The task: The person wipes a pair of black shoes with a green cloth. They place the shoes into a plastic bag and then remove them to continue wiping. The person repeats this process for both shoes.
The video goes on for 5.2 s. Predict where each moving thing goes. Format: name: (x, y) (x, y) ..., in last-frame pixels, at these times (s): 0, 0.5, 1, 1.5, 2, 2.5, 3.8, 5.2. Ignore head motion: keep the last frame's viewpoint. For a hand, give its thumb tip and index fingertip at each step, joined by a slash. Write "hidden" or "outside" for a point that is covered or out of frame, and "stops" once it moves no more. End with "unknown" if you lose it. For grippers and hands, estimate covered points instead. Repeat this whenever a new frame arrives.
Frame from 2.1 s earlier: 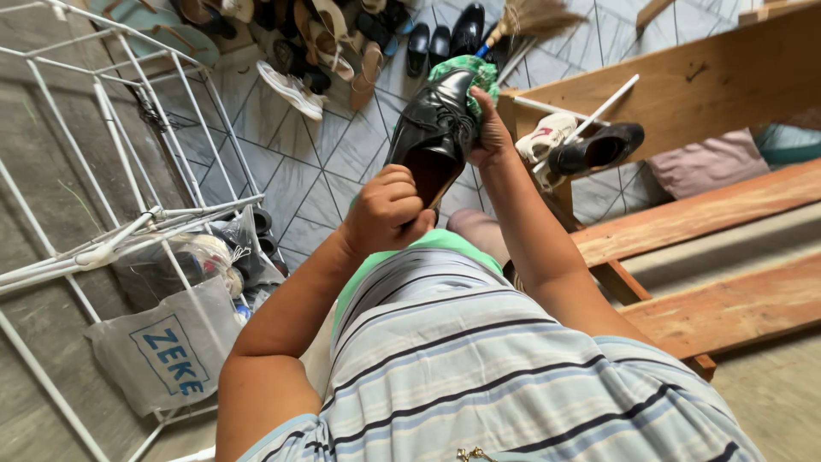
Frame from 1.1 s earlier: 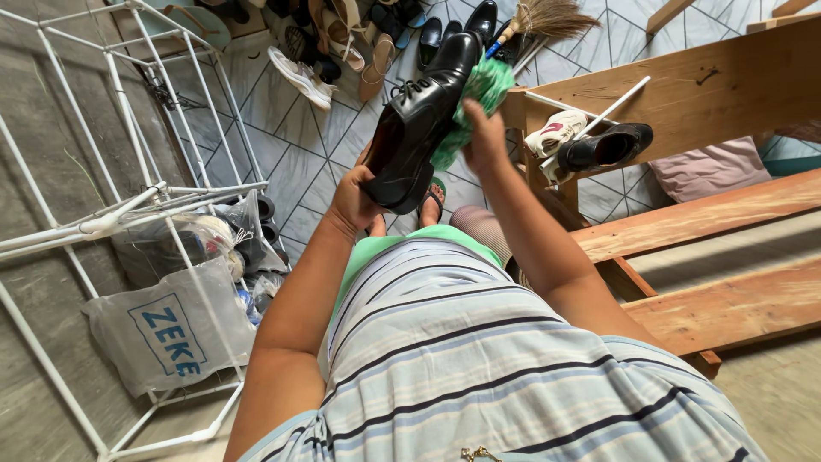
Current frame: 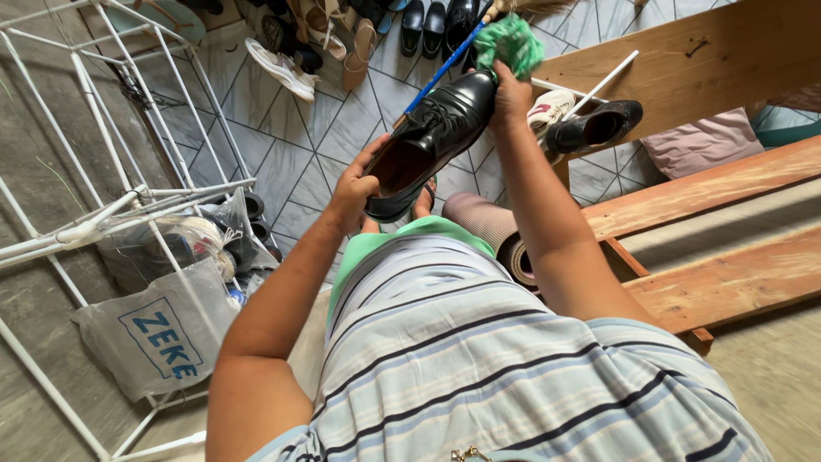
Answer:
black leather lace-up shoe: (432, 136) (432, 137) (416, 119) (366, 119) (385, 138) (369, 132) (369, 107) (368, 137)
green patterned cloth: (509, 45) (502, 66) (492, 75) (480, 63) (432, 79) (421, 62) (467, 50) (432, 91)
left hand: (378, 189)/(391, 138) (385, 198)/(393, 140) (377, 168)/(339, 103) (347, 174)/(290, 126) (371, 179)/(328, 123) (354, 173)/(301, 122) (336, 177)/(296, 136) (353, 183)/(296, 124)
right hand: (498, 61)/(493, 56) (501, 71)/(485, 75) (481, 71)/(461, 69) (485, 65)/(484, 56) (432, 67)/(430, 44) (425, 85)/(421, 68) (471, 53)/(475, 23) (435, 58)/(433, 55)

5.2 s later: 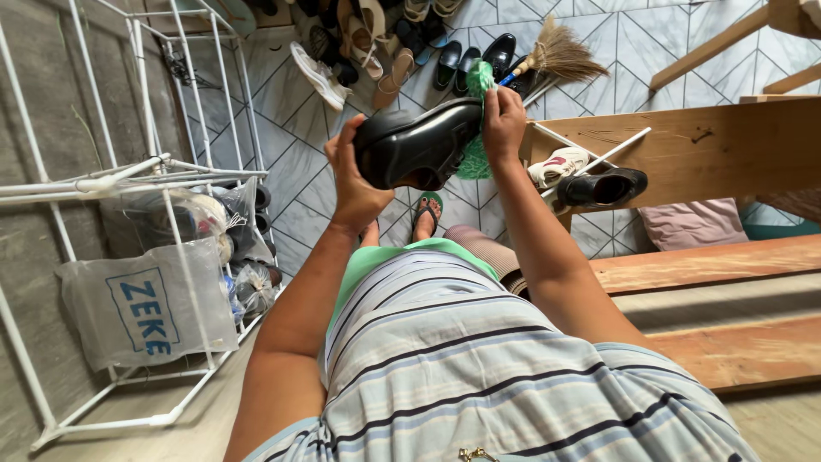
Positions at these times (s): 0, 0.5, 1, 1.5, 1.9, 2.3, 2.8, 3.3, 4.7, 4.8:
black leather lace-up shoe: (418, 144) (419, 140) (420, 137) (415, 139) (465, 108) (443, 105) (384, 95) (373, 113) (351, 116) (365, 98)
green patterned cloth: (477, 115) (398, 131) (509, 110) (481, 104) (477, 160) (478, 135) (429, 134) (430, 136) (434, 129) (446, 133)
left hand: (392, 184)/(357, 117) (423, 176)/(418, 138) (391, 167)/(346, 110) (392, 167)/(352, 105) (410, 175)/(389, 149) (418, 162)/(408, 150) (403, 144)/(411, 145) (395, 128)/(406, 125) (407, 145)/(398, 138) (415, 148)/(397, 133)
right hand: (488, 87)/(484, 84) (377, 177)/(373, 157) (538, 103)/(528, 102) (484, 112)/(492, 93) (513, 117)/(475, 99) (486, 94)/(477, 87) (418, 174)/(427, 140) (433, 176)/(431, 164) (423, 139)/(447, 117) (444, 123)/(457, 112)

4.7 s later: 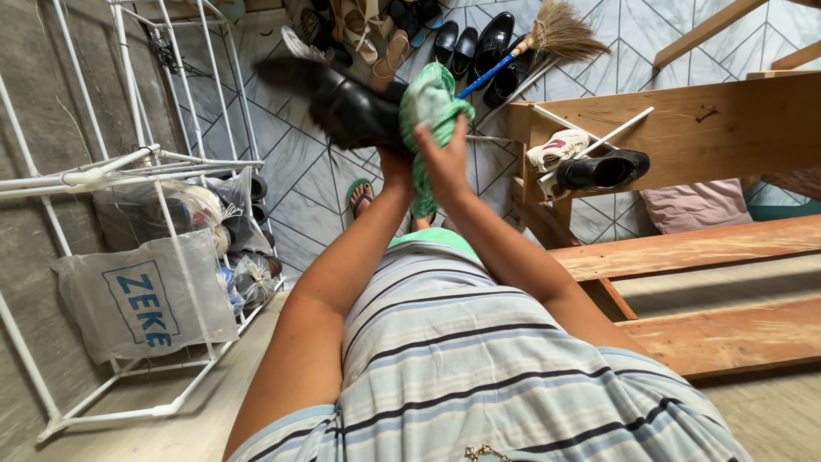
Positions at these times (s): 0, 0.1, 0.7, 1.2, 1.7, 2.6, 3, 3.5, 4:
black leather lace-up shoe: (346, 105) (361, 86) (372, 81) (405, 72) (390, 65) (413, 142) (417, 145) (417, 121) (345, 92)
green patterned cloth: (431, 118) (443, 122) (446, 121) (429, 111) (392, 147) (440, 95) (453, 99) (461, 78) (431, 157)
left hand: (404, 135)/(395, 127) (412, 138)/(394, 123) (410, 117)/(406, 109) (424, 157)/(423, 142) (384, 146)/(389, 132) (367, 151)/(368, 147) (371, 152)/(374, 148) (375, 164)/(381, 152) (349, 132)/(352, 131)
right hand: (420, 128)/(444, 106) (441, 112)/(455, 100) (440, 134)/(457, 109) (409, 128)/(440, 65) (402, 191)/(403, 137) (441, 98)/(445, 87) (445, 96)/(448, 93) (468, 90)/(481, 54) (442, 158)/(427, 137)

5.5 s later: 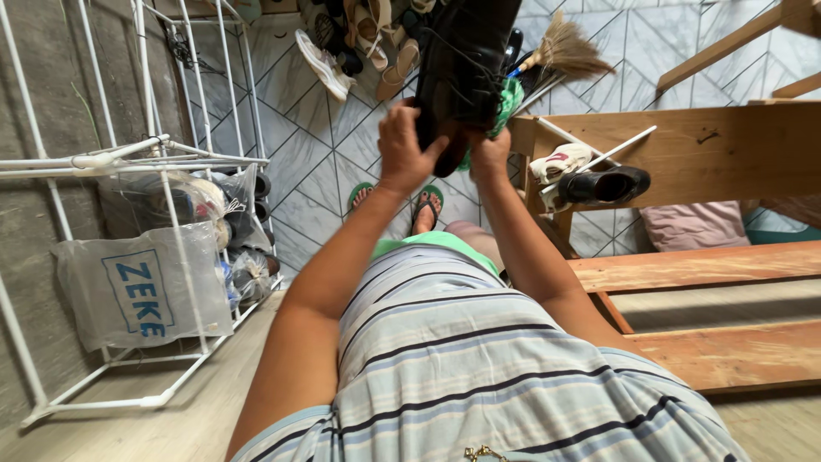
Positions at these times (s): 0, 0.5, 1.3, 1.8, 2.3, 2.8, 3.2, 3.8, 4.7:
black leather lace-up shoe: (462, 74) (407, 80) (470, 116) (546, 105) (488, 119) (495, 116) (501, 107) (433, 101) (465, 152)
green patterned cloth: (505, 108) (492, 90) (470, 180) (484, 178) (458, 191) (476, 193) (506, 187) (512, 132) (500, 103)
left hand: (439, 140)/(417, 113) (419, 146)/(412, 96) (431, 167)/(427, 86) (259, 76)/(292, 19) (314, 79)/(373, 45) (334, 83)/(390, 48) (414, 168)/(426, 94) (431, 159)/(406, 96) (444, 200)/(432, 134)
right hand: (464, 124)/(469, 112) (486, 98)/(489, 91) (497, 82)/(469, 70) (507, 90)/(483, 78) (471, 112)/(447, 108) (487, 106)/(463, 103) (503, 100)/(481, 98) (549, 109)/(531, 92) (502, 107)/(504, 97)

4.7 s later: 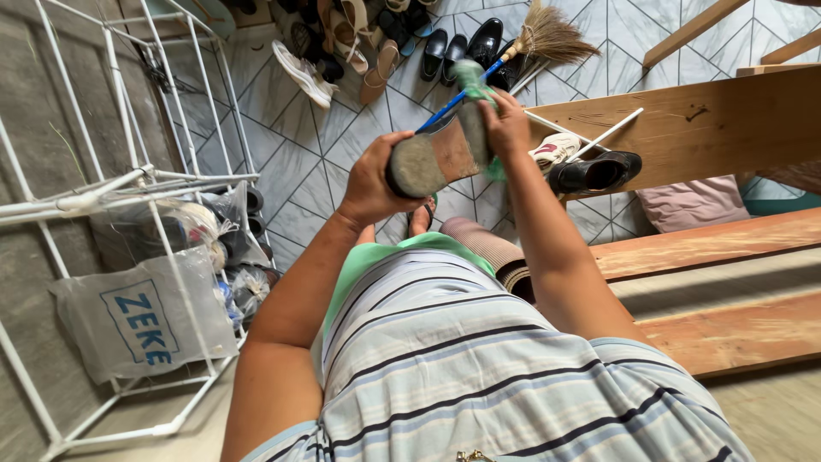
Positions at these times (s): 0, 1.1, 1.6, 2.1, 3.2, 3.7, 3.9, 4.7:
black leather lace-up shoe: (444, 150) (315, 125) (247, 167) (189, 214) (176, 310) (115, 324) (94, 328) (55, 339)
green patterned cloth: (477, 98) (414, 130) (357, 240) (334, 266) (309, 196) (286, 194) (274, 187) (219, 213)
translucent ZEKE plastic bag: (141, 317) (141, 317) (141, 317) (141, 317) (141, 317) (19, 248) (3, 242) outside
left hand: (427, 200)/(409, 134) (298, 172)/(312, 152) (254, 206)/(274, 175) (255, 228)/(280, 190) (196, 253)/(174, 245) (102, 222)/(92, 219) (92, 207)/(87, 206) (109, 246)/(95, 246)
right hand: (479, 102)/(482, 91) (410, 95)/(406, 81) (353, 216)/(333, 193) (289, 242)/(278, 231) (317, 233)/(308, 228) (294, 225)/(288, 220) (286, 222)/(281, 218) (209, 250)/(201, 241)

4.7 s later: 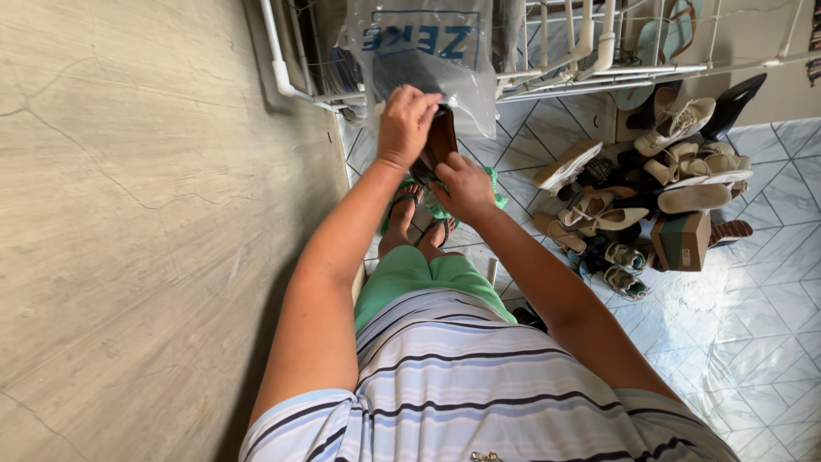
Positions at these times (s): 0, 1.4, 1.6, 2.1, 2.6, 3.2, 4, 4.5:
black leather lace-up shoe: (421, 109) (384, 54) (383, 47) (339, 41) stops
green patterned cloth: (482, 194) (415, 164) (412, 152) (429, 157) (443, 162) (442, 157) (512, 287) (564, 388)
translucent ZEKE plastic bag: (423, 58) (412, 46) (412, 41) (379, 43) (379, 43) (373, 49) (355, 173) (355, 173)
left hand: (433, 106)/(436, 97) (387, 154)/(384, 148) (389, 150)/(388, 146) (372, 157)/(362, 150) (374, 151)/(389, 128) (338, 138)/(368, 128) (507, 264)/(496, 263) (578, 379)/(578, 385)
right hand: (432, 185)/(443, 178) (407, 130)/(410, 120) (404, 123)/(403, 109) (415, 157)/(412, 122) (462, 109)/(443, 106) (464, 129)/(449, 127) (526, 301)/(523, 304) (540, 413)/(530, 387)

